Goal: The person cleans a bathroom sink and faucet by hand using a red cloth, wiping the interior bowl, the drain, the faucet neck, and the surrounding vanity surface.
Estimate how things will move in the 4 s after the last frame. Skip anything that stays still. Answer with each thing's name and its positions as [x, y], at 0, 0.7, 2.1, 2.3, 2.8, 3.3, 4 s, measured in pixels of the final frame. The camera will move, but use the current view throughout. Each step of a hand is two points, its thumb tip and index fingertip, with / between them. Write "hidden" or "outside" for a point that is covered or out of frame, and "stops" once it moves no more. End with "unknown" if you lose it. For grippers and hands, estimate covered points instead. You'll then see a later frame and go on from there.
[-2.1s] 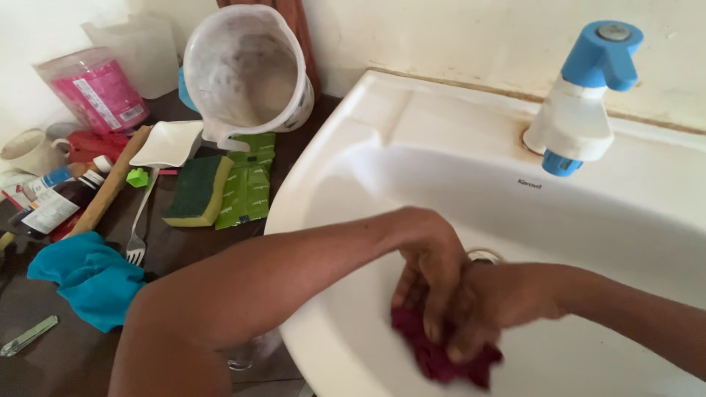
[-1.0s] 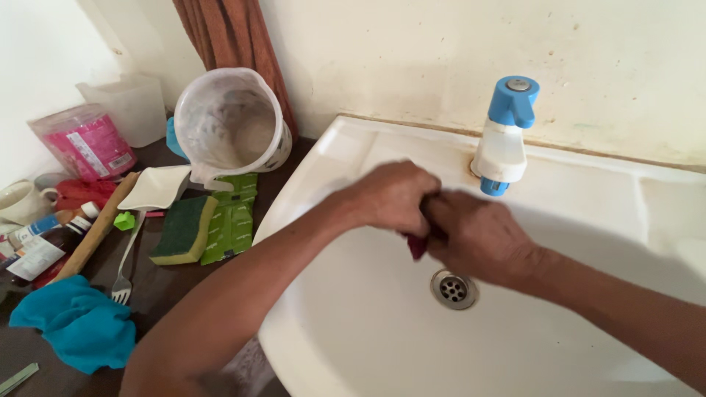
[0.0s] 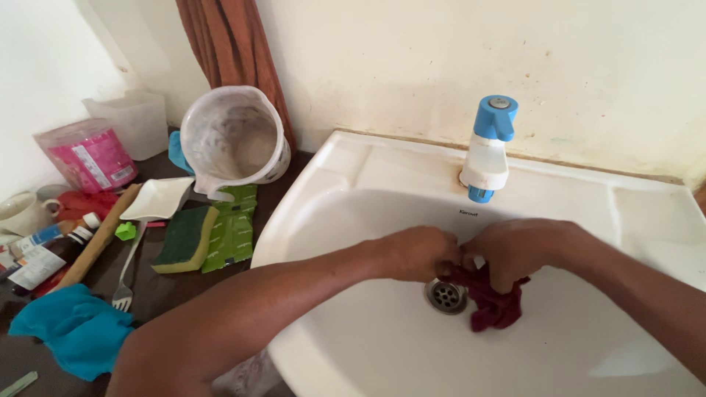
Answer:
dark red cloth: [491, 300] [434, 235] [503, 200] [481, 227] [472, 220] [490, 199] [487, 201]
left hand: [446, 273]/[455, 270] [427, 183]/[436, 179] [461, 196]/[462, 177] [454, 209]/[461, 193] [449, 207]/[450, 182] [474, 208]/[455, 184] [459, 200]/[447, 163]
right hand: [510, 287]/[479, 278] [447, 280]/[423, 227] [510, 173]/[502, 171] [494, 200]/[495, 195] [484, 201]/[481, 190] [519, 178]/[485, 160] [521, 187]/[504, 180]

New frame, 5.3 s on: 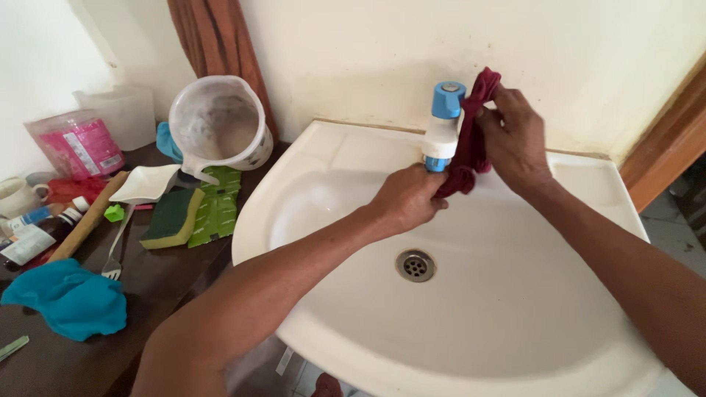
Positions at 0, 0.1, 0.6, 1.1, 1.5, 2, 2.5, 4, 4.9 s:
dark red cloth: [469, 141] [464, 156] [451, 167] [433, 162] [444, 174] [448, 174] [453, 174] [445, 185] [450, 175]
left hand: [444, 205]/[439, 190] [446, 212]/[437, 199] [407, 174]/[404, 171] [401, 128]/[421, 92] [411, 146]/[429, 129] [432, 141]/[441, 128] [412, 141]/[437, 119] [385, 137]/[385, 124] [421, 177]/[425, 157]
right hand: [481, 118]/[480, 99] [472, 119]/[470, 94] [466, 118]/[464, 111] [462, 136]/[452, 121] [461, 142]/[451, 133] [467, 133]/[457, 134] [452, 149]/[450, 138] [470, 141]/[470, 135] [485, 149]/[476, 143]

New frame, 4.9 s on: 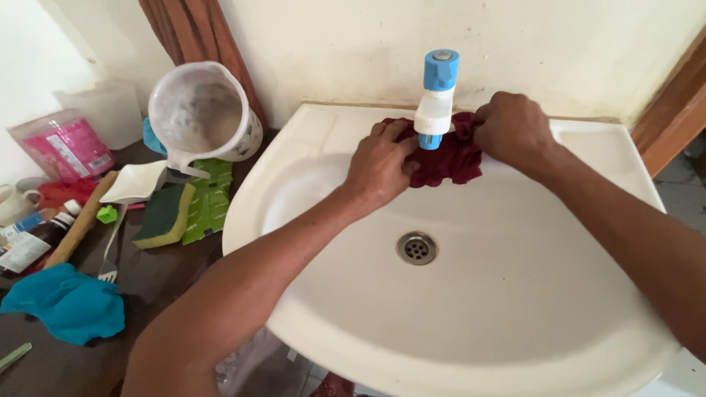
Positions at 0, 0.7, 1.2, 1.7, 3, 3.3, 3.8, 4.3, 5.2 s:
dark red cloth: [447, 160] [454, 184] [458, 158] [484, 180] [548, 161] [573, 185] [581, 306] [469, 328] [349, 280]
left hand: [416, 163]/[419, 141] [422, 185]/[427, 162] [415, 172]/[421, 169] [421, 188]/[455, 166] [534, 188]/[528, 168] [568, 219]/[574, 212] [571, 340]/[519, 326] [450, 351]/[416, 344] [313, 251]/[313, 249]
right hand: [482, 130]/[473, 125] [473, 164]/[468, 166] [480, 130]/[486, 126] [515, 156]/[528, 164] [578, 153]/[564, 145] [608, 171]/[590, 166] [635, 276]/[611, 265] [498, 309]/[484, 297] [338, 297]/[327, 272]

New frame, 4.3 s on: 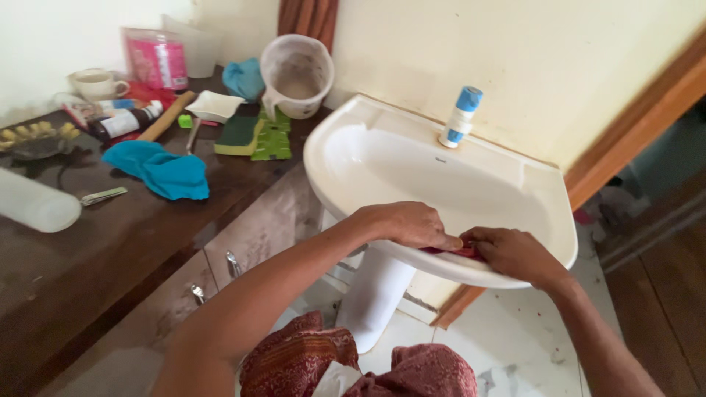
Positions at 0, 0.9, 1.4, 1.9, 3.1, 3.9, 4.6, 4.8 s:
dark red cloth: [461, 249] [371, 224] [384, 232] [373, 217] [383, 225] [453, 215] [416, 247] [422, 211]
left hand: [454, 247]/[426, 253] [347, 201]/[344, 201] [366, 212]/[373, 212] [367, 181]/[374, 182] [363, 206]/[364, 208] [433, 217]/[439, 217] [396, 240]/[403, 244] [409, 209]/[414, 210]
right hand: [480, 243]/[470, 242] [369, 225]/[358, 214] [397, 236]/[393, 239] [382, 218]/[381, 214] [395, 237]/[375, 219] [457, 217]/[460, 215] [435, 248]/[432, 249] [439, 208]/[433, 207]

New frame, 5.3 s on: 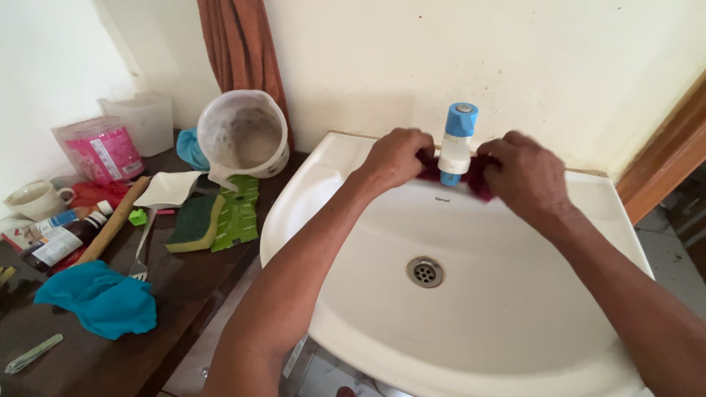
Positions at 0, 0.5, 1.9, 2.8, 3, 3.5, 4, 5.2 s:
dark red cloth: [472, 176] [460, 185] [477, 187] [471, 177] [478, 173] [476, 195] [476, 198] [488, 179]
left hand: [410, 164]/[426, 161] [432, 183]/[424, 173] [446, 196]/[438, 187] [446, 181]/[437, 174] [459, 188]/[442, 172] [451, 201]/[435, 181] [463, 215]/[446, 210] [462, 211]/[481, 197]
right hand: [487, 174]/[480, 160] [474, 175]/[479, 173] [504, 190]/[502, 186] [473, 185]/[470, 174] [485, 177]/[488, 170] [496, 190]/[491, 193] [498, 183]/[485, 174] [493, 182]/[479, 172]

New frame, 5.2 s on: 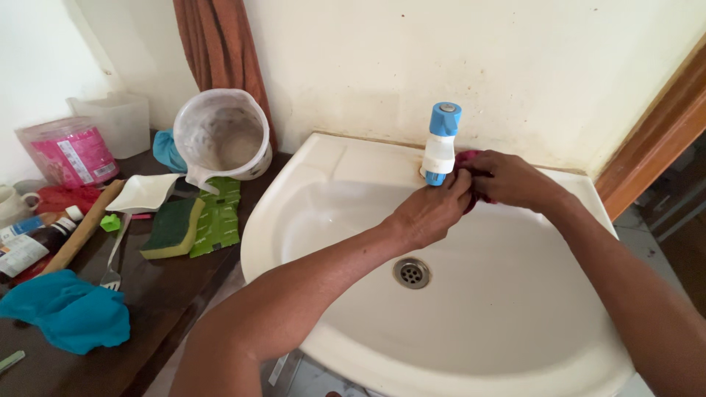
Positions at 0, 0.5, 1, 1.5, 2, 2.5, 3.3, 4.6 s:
dark red cloth: [469, 176] [465, 176] [466, 182] [485, 203] [477, 189] [470, 197] [471, 200] [460, 194]
left hand: [445, 209]/[462, 194] [443, 210]/[462, 195] [446, 217]/[464, 208] [446, 218]/[463, 210] [440, 211]/[449, 203] [450, 209]/[458, 201] [442, 203]/[446, 200] [434, 207]/[455, 208]
right hand: [473, 179]/[460, 170] [471, 172]/[460, 169] [463, 183]/[449, 174] [486, 192]/[487, 186] [491, 178]/[470, 173] [469, 186]/[453, 173] [473, 186]/[467, 186] [465, 181]/[450, 171]

